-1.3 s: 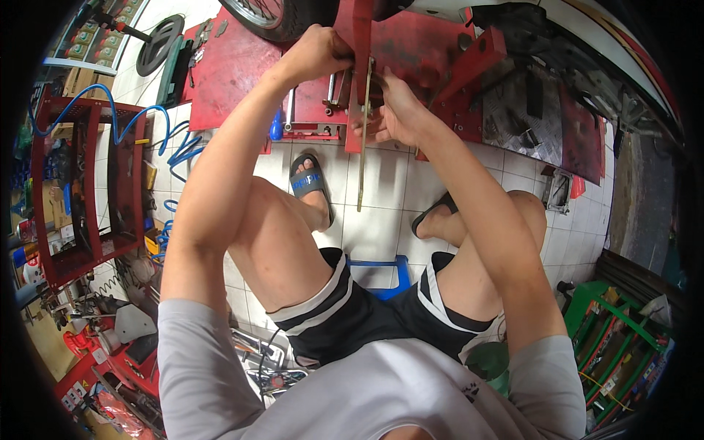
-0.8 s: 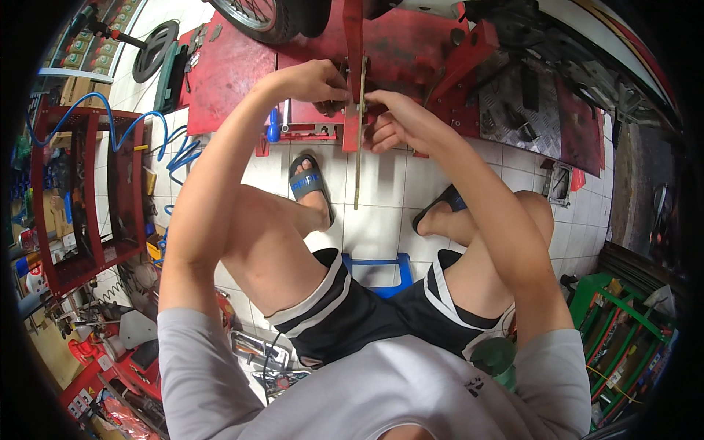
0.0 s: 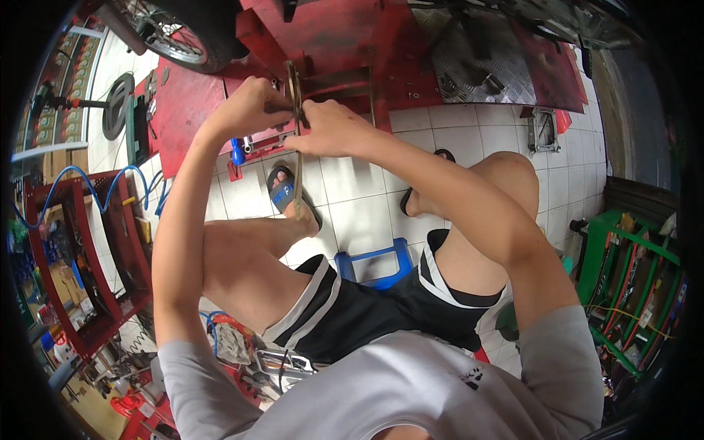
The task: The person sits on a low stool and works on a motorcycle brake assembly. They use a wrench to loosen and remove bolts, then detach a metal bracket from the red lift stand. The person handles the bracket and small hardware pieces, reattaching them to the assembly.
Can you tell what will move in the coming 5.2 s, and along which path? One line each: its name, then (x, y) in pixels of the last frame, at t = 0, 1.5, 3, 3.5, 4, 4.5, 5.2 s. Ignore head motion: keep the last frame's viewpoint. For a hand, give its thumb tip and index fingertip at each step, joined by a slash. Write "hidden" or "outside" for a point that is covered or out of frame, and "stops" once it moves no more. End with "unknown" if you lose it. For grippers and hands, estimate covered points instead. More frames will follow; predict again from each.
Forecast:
left hand: (286, 116)/(289, 110) (282, 78)/(283, 70) (280, 80)/(285, 65) (282, 82)/(287, 69) (263, 110)/(259, 95) (242, 160)/(234, 150) (217, 115)/(206, 104)
right hand: (291, 145)/(312, 123) (297, 95)/(297, 103) (287, 94)/(289, 96) (285, 95)/(287, 95) (344, 106)/(348, 118) (438, 184)/(436, 186) (454, 91)/(462, 79)

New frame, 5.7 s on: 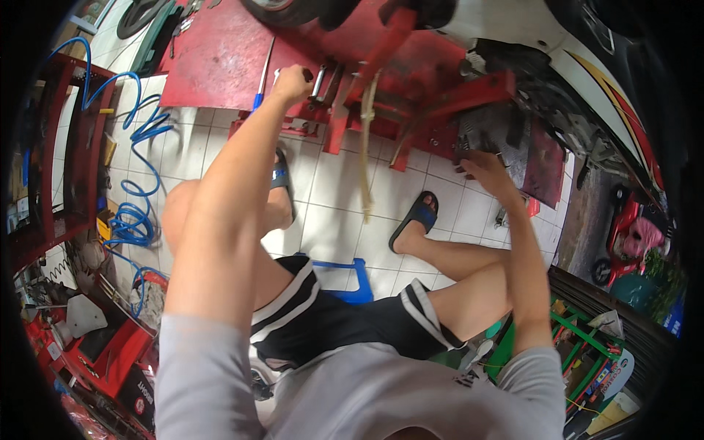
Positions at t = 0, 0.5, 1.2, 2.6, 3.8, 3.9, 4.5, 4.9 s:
curved brass arm: (403, 139) (403, 139) (407, 147) (457, 161) (450, 173) stops
U-shaped brass bracket: (331, 85) (324, 77) (262, 128) (429, 209) (410, 247) (410, 248) (405, 233) (407, 230)
left hand: (310, 82)/(309, 76) (319, 83)/(312, 79) (259, 117)/(256, 93) (416, 226)/(418, 204) (389, 218)/(396, 206) (382, 219)/(391, 212) (367, 200)/(377, 206) (379, 208)/(392, 209)
right hand: (459, 166)/(456, 157) (443, 176)/(440, 162) (399, 136)/(398, 136) (467, 177)/(452, 172) (461, 185)/(441, 181) (459, 187)/(442, 181) (454, 190)/(439, 183) (450, 189)/(438, 184)

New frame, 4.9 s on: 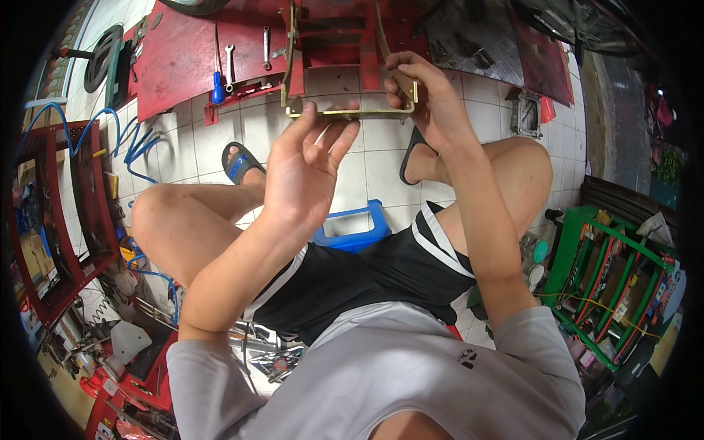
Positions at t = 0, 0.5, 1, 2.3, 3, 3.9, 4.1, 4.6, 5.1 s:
curved brass arm: (385, 49) (387, 49) (389, 51) (398, 41) (397, 35) (390, 39) (400, 35) stops
U-shaped brass bracket: (352, 112) (364, 116) (352, 104) (375, 96) (376, 89) (342, 100) (345, 95) (335, 78) (345, 73)
left hand: (311, 101)/(333, 101) (325, 105)/(340, 98) (312, 99)/(324, 102) (379, 104)/(360, 97) (377, 96)/(380, 79) (407, 239)/(394, 226) (356, 173)/(353, 165) (390, 60)/(390, 52) (394, 52)/(394, 46)
right hand: (403, 66)/(390, 68) (405, 73)/(396, 71) (406, 69)/(397, 69) (408, 57)/(396, 68) (397, 56)/(388, 77) (408, 55)/(399, 81) (400, 53)/(390, 80) (385, 45)/(371, 74) (383, 40)/(360, 74)

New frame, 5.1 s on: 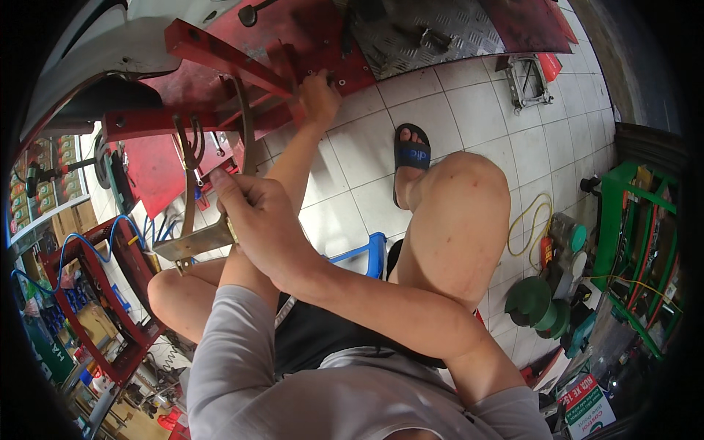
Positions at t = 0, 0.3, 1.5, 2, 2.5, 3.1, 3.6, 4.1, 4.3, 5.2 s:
curved brass arm with linkage: (189, 181) (189, 181) (185, 195) (185, 197) (183, 200) (185, 200) (183, 202) (185, 201) (185, 197) (193, 225)
curved brass arm: (249, 132) (249, 134) (237, 147) (239, 150) (236, 152) (238, 149) (246, 153) (242, 154) (241, 151) (255, 154)
U-shaped brass bracket: (196, 242) (195, 243) (256, 222) (254, 221) (252, 220) (254, 217) (267, 202) (246, 225) (258, 216) (216, 253)
small steel bolt: hidden (323, 78) (194, 241) (195, 245) (193, 244) (196, 240) (202, 234) (205, 237) (201, 239) hidden
left hand: (332, 82)/(330, 74) (328, 78)/(325, 73) (196, 252)/(192, 235) (197, 255)/(193, 240) (197, 254)/(192, 237) (201, 252)/(193, 237) (204, 246)/(198, 234) (204, 245)/(200, 232) (201, 248)/(196, 225) (315, 100)/(323, 83)
right hand: (218, 173)/(221, 215) (217, 169)/(224, 216) (268, 152)/(286, 188) (268, 152)/(286, 188) (264, 152)/(284, 189) (269, 148)/(286, 188) (276, 144)/(291, 183) (273, 150)/(283, 188) (273, 152)/(269, 183) (240, 182)/(235, 197)

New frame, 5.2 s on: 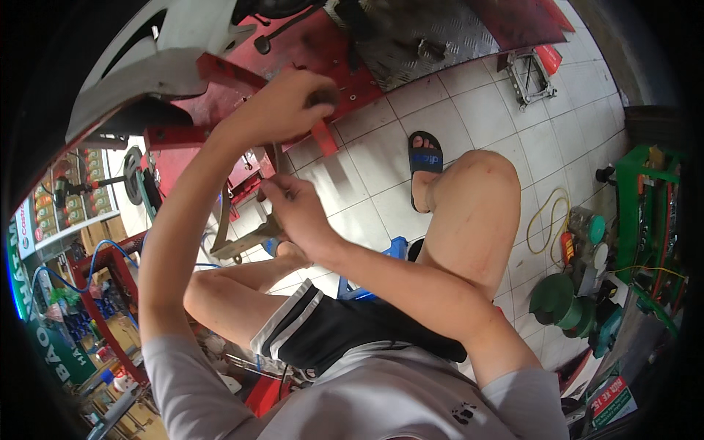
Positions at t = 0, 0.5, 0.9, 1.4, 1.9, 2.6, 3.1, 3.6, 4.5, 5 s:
curved brass arm: (276, 159) (274, 163) (272, 165) (270, 167) (274, 154) (274, 152) (274, 153) (270, 154) (264, 167) (266, 173)
U-shaped brass bracket: (244, 243) (241, 246) (238, 248) (234, 250) (243, 244) (243, 243) (263, 222) (264, 220) (253, 244) (283, 233)
small steel bolt: hidden hidden (331, 86) (349, 99) (262, 192) (282, 204) (281, 203) (280, 205) hidden hidden
left hand: (323, 112)/(329, 98) (343, 78)/(336, 77) (328, 94)/(330, 86) (343, 103)/(351, 95) (252, 200)/(260, 184) (265, 208)/(282, 204) (263, 232)/(278, 202) (262, 238)/(278, 201) (204, 239)/(217, 225) (241, 236)/(259, 215)
right hand: (264, 182)/(261, 197) (243, 211)/(253, 205) (237, 223)/(245, 216) (246, 194)/(244, 198) (262, 179)/(252, 197) (286, 162)/(251, 179) (289, 158)/(251, 182) (287, 161)/(251, 187) (277, 172)/(279, 201) (309, 163)/(298, 163)

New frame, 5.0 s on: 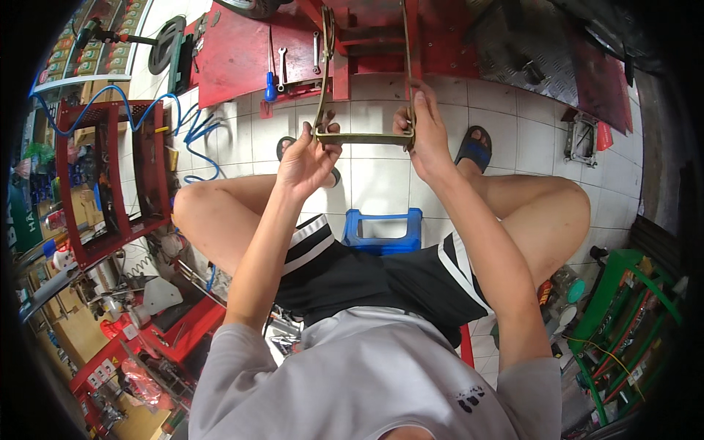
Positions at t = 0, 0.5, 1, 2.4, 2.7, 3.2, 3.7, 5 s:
curved brass arm: (408, 68) (402, 69) (405, 75) (387, 57) (387, 57) (387, 57) (387, 57) (407, 86)
U-shaped brass bracket: (364, 139) (365, 135) (369, 136) (373, 153) (373, 153) (373, 153) hidden (371, 146)
small steel nut: hidden hidden hidden (460, 71) (464, 79) (472, 95) (482, 119) (419, 134)
left hand: (301, 123)/(330, 113) (307, 123)/(329, 108) (313, 122)/(331, 113) (387, 218)/(391, 204) (389, 207)/(392, 190) (392, 216)/(397, 205) (418, 99)/(424, 73) (398, 136)/(397, 130)
right hand: (421, 91)/(404, 86) (426, 84)/(413, 89) (419, 94)/(410, 92) (466, 79)/(473, 79) (445, 55)/(448, 47) (437, 51)/(440, 47) (441, 80)/(431, 81) (413, 119)/(421, 100)

